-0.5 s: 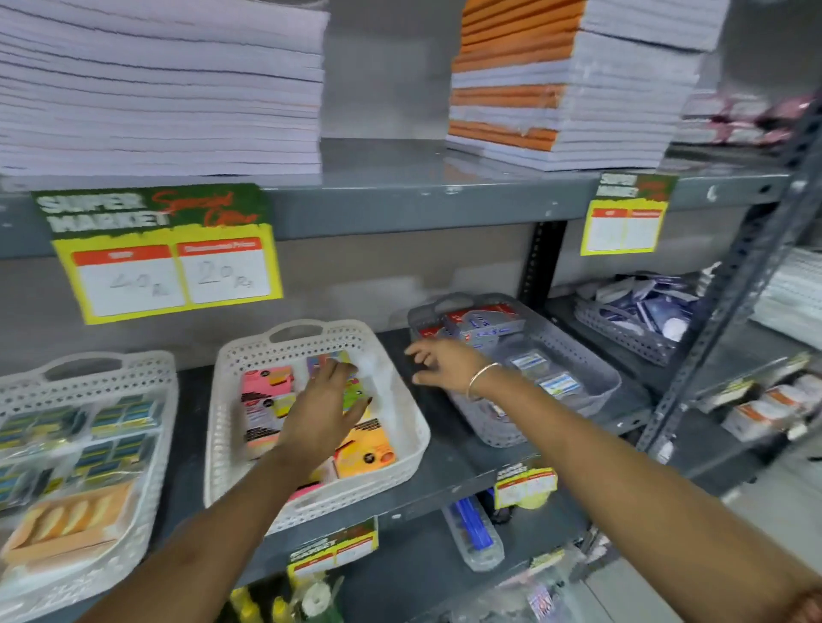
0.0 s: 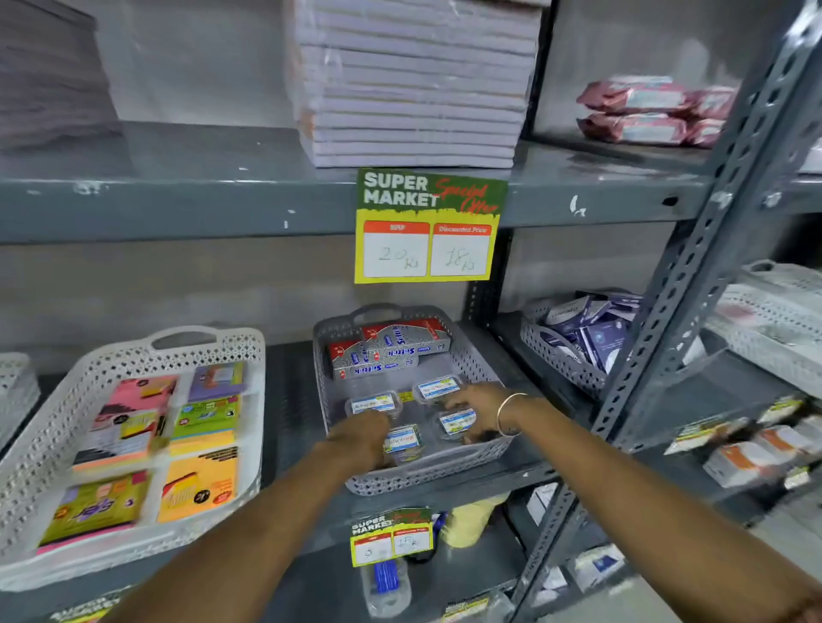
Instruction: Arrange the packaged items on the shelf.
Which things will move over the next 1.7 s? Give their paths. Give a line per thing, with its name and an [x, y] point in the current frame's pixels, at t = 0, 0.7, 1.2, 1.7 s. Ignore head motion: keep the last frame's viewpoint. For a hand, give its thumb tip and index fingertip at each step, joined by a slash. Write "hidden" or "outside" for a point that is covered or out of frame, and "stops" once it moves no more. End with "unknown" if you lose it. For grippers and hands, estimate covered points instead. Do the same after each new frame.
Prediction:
left hand: [395, 453]/[381, 429] [361, 403]/[355, 372] outside outside
right hand: [467, 439]/[450, 405] [407, 391]/[393, 360] [13, 454]/outside outside

